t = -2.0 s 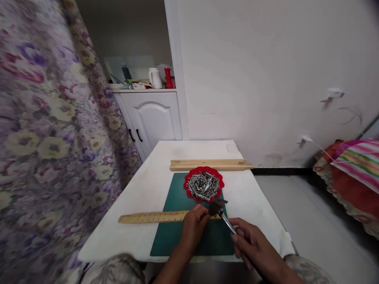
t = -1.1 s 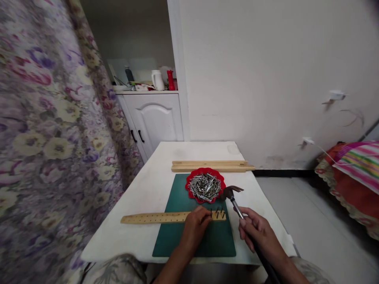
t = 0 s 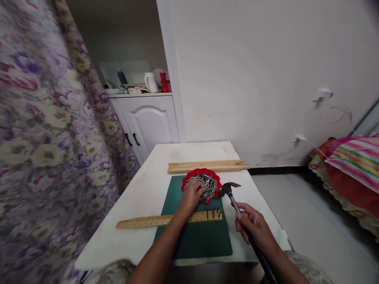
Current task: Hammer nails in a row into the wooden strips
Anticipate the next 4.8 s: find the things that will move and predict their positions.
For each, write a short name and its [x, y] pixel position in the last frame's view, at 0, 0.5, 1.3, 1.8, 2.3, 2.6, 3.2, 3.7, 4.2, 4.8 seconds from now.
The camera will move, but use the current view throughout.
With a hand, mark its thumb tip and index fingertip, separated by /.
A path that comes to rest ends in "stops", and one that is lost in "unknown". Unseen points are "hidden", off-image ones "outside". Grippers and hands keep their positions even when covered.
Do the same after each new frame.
claw hammer with black handle: [243, 222] [243, 220] [242, 223] [243, 221] [241, 223] [228, 235] [225, 236] [232, 231] [245, 220] [247, 218]
wooden strip with rows of holes: [169, 220] [169, 220] [169, 220] [169, 220] [169, 220] [169, 220] [169, 220] [169, 220] [174, 220] [182, 221]
metal nail: hidden [192, 182] [193, 208] [198, 209] [200, 210] [198, 210] [193, 211] [194, 213] [208, 208] [208, 208]
left hand: [203, 189]/[204, 191] [195, 185]/[197, 183] [199, 215]/[199, 221] [203, 208]/[202, 216] [204, 210]/[205, 216] [204, 211]/[203, 218] [204, 211]/[204, 217] [204, 213]/[205, 214] [197, 224]/[198, 216] [200, 214]/[202, 212]
right hand: [237, 212]/[231, 206] [237, 210]/[232, 203] [235, 213]/[231, 206] [236, 212]/[231, 206] [234, 215]/[229, 208] [219, 226]/[213, 218] [215, 229]/[211, 221] [223, 223]/[219, 214] [240, 211]/[236, 203] [243, 209]/[238, 200]

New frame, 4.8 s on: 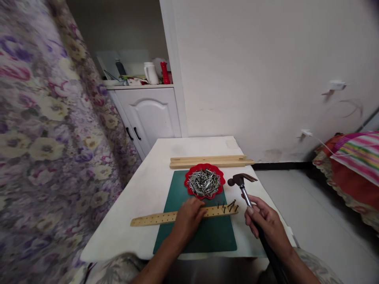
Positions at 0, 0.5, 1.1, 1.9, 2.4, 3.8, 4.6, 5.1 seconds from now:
claw hammer with black handle: [253, 215] [253, 213] [252, 215] [251, 214] [253, 222] [254, 237] [257, 230] [264, 224]
wooden strip with rows of holes: [185, 215] [184, 215] [184, 215] [184, 215] [184, 215] [184, 215] [185, 215] [177, 220]
metal nail: hidden hidden hidden hidden [200, 183] [221, 212] [215, 217] [215, 217]
left hand: [204, 209]/[205, 207] [201, 181]/[204, 182] [200, 184]/[200, 186] [200, 185]/[203, 185] [200, 183]/[199, 182] [219, 211]/[220, 214] [216, 217]/[217, 212] [198, 220]/[203, 217]
right hand: [249, 206]/[243, 196] [248, 206]/[242, 197] [246, 207]/[240, 198] [246, 206]/[239, 197] [246, 208]/[239, 199] [243, 230]/[234, 218] [250, 220]/[243, 209] [257, 213]/[251, 203]

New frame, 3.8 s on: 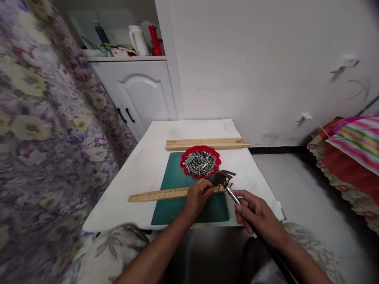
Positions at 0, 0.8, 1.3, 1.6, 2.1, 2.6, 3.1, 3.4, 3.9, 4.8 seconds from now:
claw hammer with black handle: [244, 210] [248, 204] [254, 199] [253, 199] [252, 198] [253, 198] [247, 204] [243, 207] [241, 207] [250, 200]
wooden strip with rows of holes: [180, 192] [181, 193] [173, 197] stops
left hand: [213, 189]/[214, 191] [210, 194]/[211, 190] [192, 196]/[198, 194] [208, 189]/[210, 183] [215, 182]/[217, 183] [214, 184]/[219, 184] [212, 186]/[215, 184] [213, 186]/[215, 185] [213, 186]/[215, 185] [196, 187]/[198, 181]
right hand: [235, 204]/[227, 194] [241, 195]/[235, 187] [249, 189]/[243, 181] [246, 189]/[241, 182] [246, 188]/[241, 182] [246, 189]/[240, 181] [238, 195]/[231, 188] [234, 200]/[228, 193] [233, 201]/[226, 192] [243, 190]/[238, 182]

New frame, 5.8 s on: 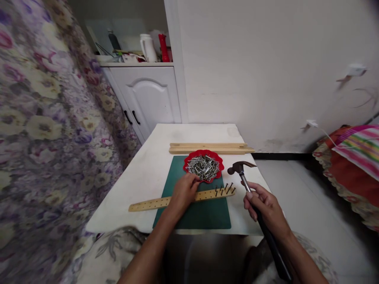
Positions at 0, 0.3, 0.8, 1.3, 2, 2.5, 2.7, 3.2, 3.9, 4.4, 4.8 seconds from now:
claw hammer with black handle: [254, 202] [252, 201] [251, 199] [251, 201] [252, 202] [252, 204] [250, 206] [235, 214] [239, 213] [247, 205] [245, 205]
metal nail: hidden hidden [208, 165] [200, 158] [209, 181] [211, 186] [213, 187] [212, 188] [210, 188] stops
left hand: [198, 183]/[200, 182] [207, 175]/[207, 178] [207, 168]/[207, 171] [201, 162]/[202, 165] [209, 188]/[209, 194] [211, 188]/[211, 190] [213, 188]/[212, 190] [213, 189]/[207, 194] [213, 189]/[210, 193] [198, 178]/[201, 179] [199, 175]/[200, 177]
right hand: [248, 193]/[243, 185] [246, 191]/[241, 184] [244, 189]/[238, 182] [243, 190]/[237, 183] [244, 191]/[238, 183] [244, 191]/[238, 184] [241, 194]/[235, 186] [227, 206]/[221, 196] [229, 204]/[224, 195] [239, 195]/[233, 186] [238, 194]/[233, 186]

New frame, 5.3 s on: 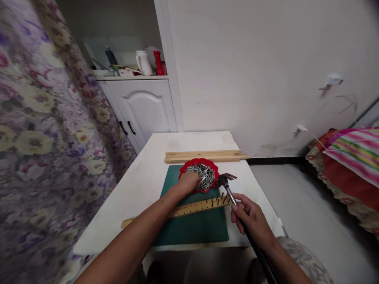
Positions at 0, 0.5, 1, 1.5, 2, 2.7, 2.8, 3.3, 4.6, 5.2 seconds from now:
claw hammer with black handle: [240, 214] [240, 212] [242, 212] [243, 212] [242, 211] [244, 214] [245, 213] [247, 215] [240, 236] [238, 232]
metal nail: hidden hidden hidden hidden hidden hidden [199, 175] [202, 198] [207, 206] [208, 206]
left hand: [198, 184]/[196, 187] [201, 185]/[199, 187] [198, 173]/[197, 176] [197, 178]/[199, 179] [197, 187]/[199, 189] [197, 182]/[199, 185] [197, 182]/[200, 182] [204, 199]/[203, 201] [208, 205]/[209, 210] [207, 206]/[209, 210]
right hand: [233, 203]/[228, 196] [233, 203]/[228, 195] [235, 202]/[229, 194] [235, 202]/[230, 194] [235, 201]/[230, 194] [235, 202]/[231, 195] [236, 201]/[232, 194] [238, 203]/[233, 195] [228, 225]/[220, 214] [227, 223]/[220, 214]

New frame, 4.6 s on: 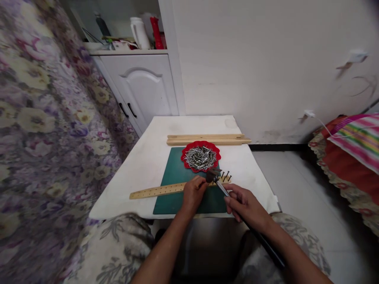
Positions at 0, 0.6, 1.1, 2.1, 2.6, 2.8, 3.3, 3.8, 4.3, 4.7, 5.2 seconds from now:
claw hammer with black handle: [236, 207] [235, 204] [246, 188] [243, 191] [242, 192] [235, 197] [226, 203] [225, 202] [233, 195] [237, 190] [237, 189]
metal nail: hidden hidden [201, 158] [199, 175] [201, 177] stops
left hand: [207, 182]/[208, 187] [207, 183]/[208, 187] [200, 162]/[202, 163] [200, 175]/[200, 176] [201, 178]/[202, 177] [202, 178]/[203, 179] [201, 179]/[203, 180] [201, 179]/[203, 180] [199, 179]/[202, 179] [193, 159]/[197, 158] [194, 158]/[197, 160]
right hand: [226, 197]/[219, 189] [225, 196]/[219, 188] [239, 177]/[235, 172] [236, 180]/[232, 174] [233, 183]/[229, 176] [226, 188]/[221, 181] [216, 194]/[211, 186] [215, 194]/[211, 186] [225, 186]/[221, 179] [231, 182]/[226, 174] [231, 181]/[226, 175]

